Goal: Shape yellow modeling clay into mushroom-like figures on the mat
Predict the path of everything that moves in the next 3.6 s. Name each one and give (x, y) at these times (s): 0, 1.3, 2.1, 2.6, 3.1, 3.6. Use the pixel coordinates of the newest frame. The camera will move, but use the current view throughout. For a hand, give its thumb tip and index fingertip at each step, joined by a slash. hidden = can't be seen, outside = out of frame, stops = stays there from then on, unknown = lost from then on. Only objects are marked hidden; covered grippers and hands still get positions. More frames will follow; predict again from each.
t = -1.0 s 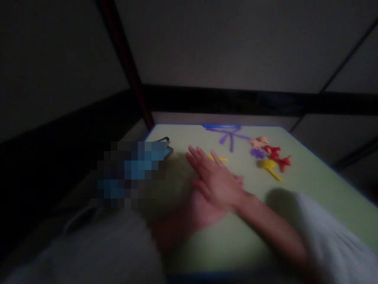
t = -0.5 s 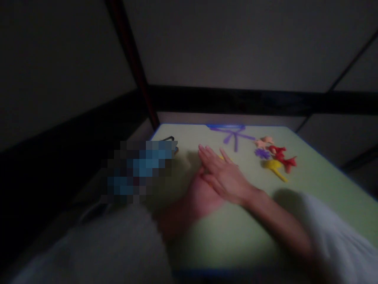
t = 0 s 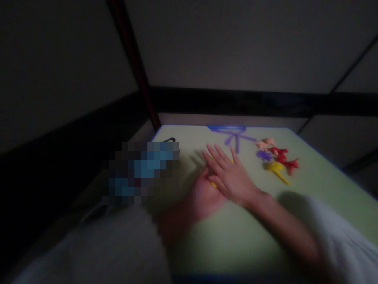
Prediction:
small yellow clay lump: (213, 185) (218, 167) (218, 165) (218, 170) (217, 170) (214, 171)
right hand: (205, 179)/(200, 156) (237, 148)/(227, 152) (220, 167)/(218, 164) (217, 178)/(213, 167) (218, 179)/(210, 160) (211, 192)/(209, 158)

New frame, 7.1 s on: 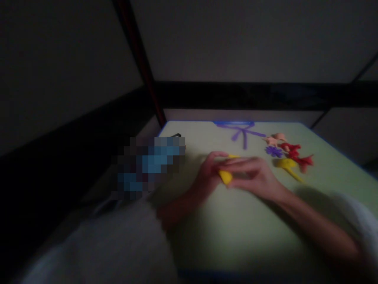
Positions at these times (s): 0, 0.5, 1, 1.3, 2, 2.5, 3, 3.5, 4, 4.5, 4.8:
left hand: (231, 175)/(226, 159) (232, 174)/(226, 158) (222, 174)/(215, 153) (228, 171)/(214, 155) (235, 174)/(229, 159) (235, 175)/(225, 157) (230, 172)/(226, 158) (234, 175)/(230, 159) (233, 171)/(224, 153) (232, 174)/(224, 154) (237, 178)/(226, 151)
right hand: (225, 189)/(219, 171) (223, 191)/(214, 174) (222, 181)/(220, 168) (218, 184)/(215, 171) (225, 187)/(222, 170) (221, 190)/(217, 171) (219, 187)/(214, 171) (226, 183)/(221, 167) (221, 187)/(214, 174) (223, 179)/(217, 163) (228, 180)/(219, 168)

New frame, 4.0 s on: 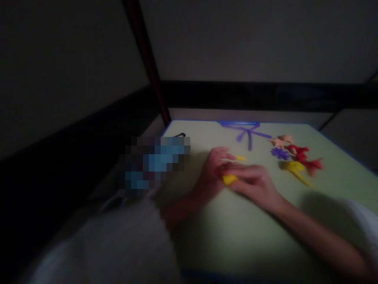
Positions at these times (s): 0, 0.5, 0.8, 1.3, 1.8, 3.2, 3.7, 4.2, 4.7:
small yellow clay lump: (229, 180) (229, 169) (232, 175) (232, 178) (247, 156) (229, 170) (220, 167) (231, 171) (222, 171)
left hand: (239, 171)/(230, 153) (238, 174)/(229, 154) (244, 178)/(232, 150) (241, 177)/(234, 154) (234, 168)/(231, 156) unknown
right hand: (227, 187)/(220, 173) (229, 179)/(223, 162) (235, 180)/(226, 168) (232, 191)/(224, 172) (247, 159)/(240, 151) (232, 168)/(228, 171) (225, 196)/(237, 192) (224, 199)/(232, 196) (222, 201)/(231, 197)

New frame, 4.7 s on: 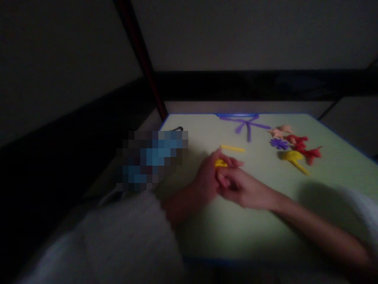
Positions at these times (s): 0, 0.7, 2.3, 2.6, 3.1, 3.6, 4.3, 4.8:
small yellow clay lump: (220, 164) (218, 162) (223, 166) (227, 166) (227, 170) (220, 167) (224, 167) (223, 167)
left hand: (221, 150)/(227, 165) (220, 148)/(223, 159) (230, 160)/(239, 152) (232, 159)/(245, 155) (235, 162)/(234, 152) (229, 156)/(232, 151) (230, 154)/(236, 147) unknown
right hand: (221, 193)/(230, 189) (218, 195)/(227, 189) (216, 193)/(227, 187) (218, 193)/(227, 190) (225, 186)/(224, 188) (226, 188)/(229, 191) (224, 197)/(228, 192) (230, 183)/(228, 187)

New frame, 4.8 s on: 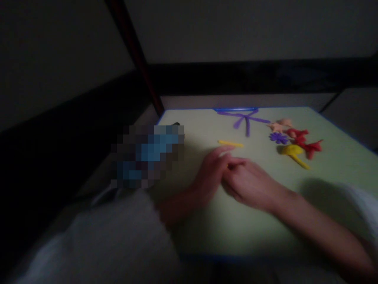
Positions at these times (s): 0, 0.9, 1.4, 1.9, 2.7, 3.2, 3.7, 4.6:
small yellow clay lump: (221, 164) (220, 164) (215, 160) (215, 158) (222, 163) (226, 165) (214, 158) (222, 165)
right hand: (228, 179)/(226, 183) (223, 186)/(232, 187) (225, 165)/(220, 159) (219, 187)/(233, 184) (218, 196)/(221, 191) (223, 182)/(222, 184) (222, 185)/(226, 187) (223, 181)/(222, 184)

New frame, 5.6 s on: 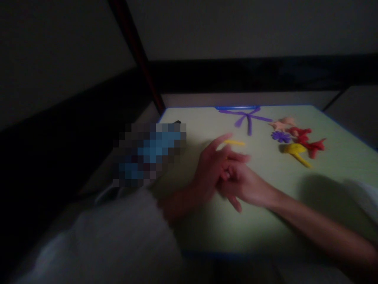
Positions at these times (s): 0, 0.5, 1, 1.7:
small yellow clay lump: (224, 164) (224, 165) (219, 158) (223, 161)
right hand: (221, 191)/(220, 186) (228, 176)/(226, 180) (225, 178)/(225, 181) (224, 182)/(228, 185)

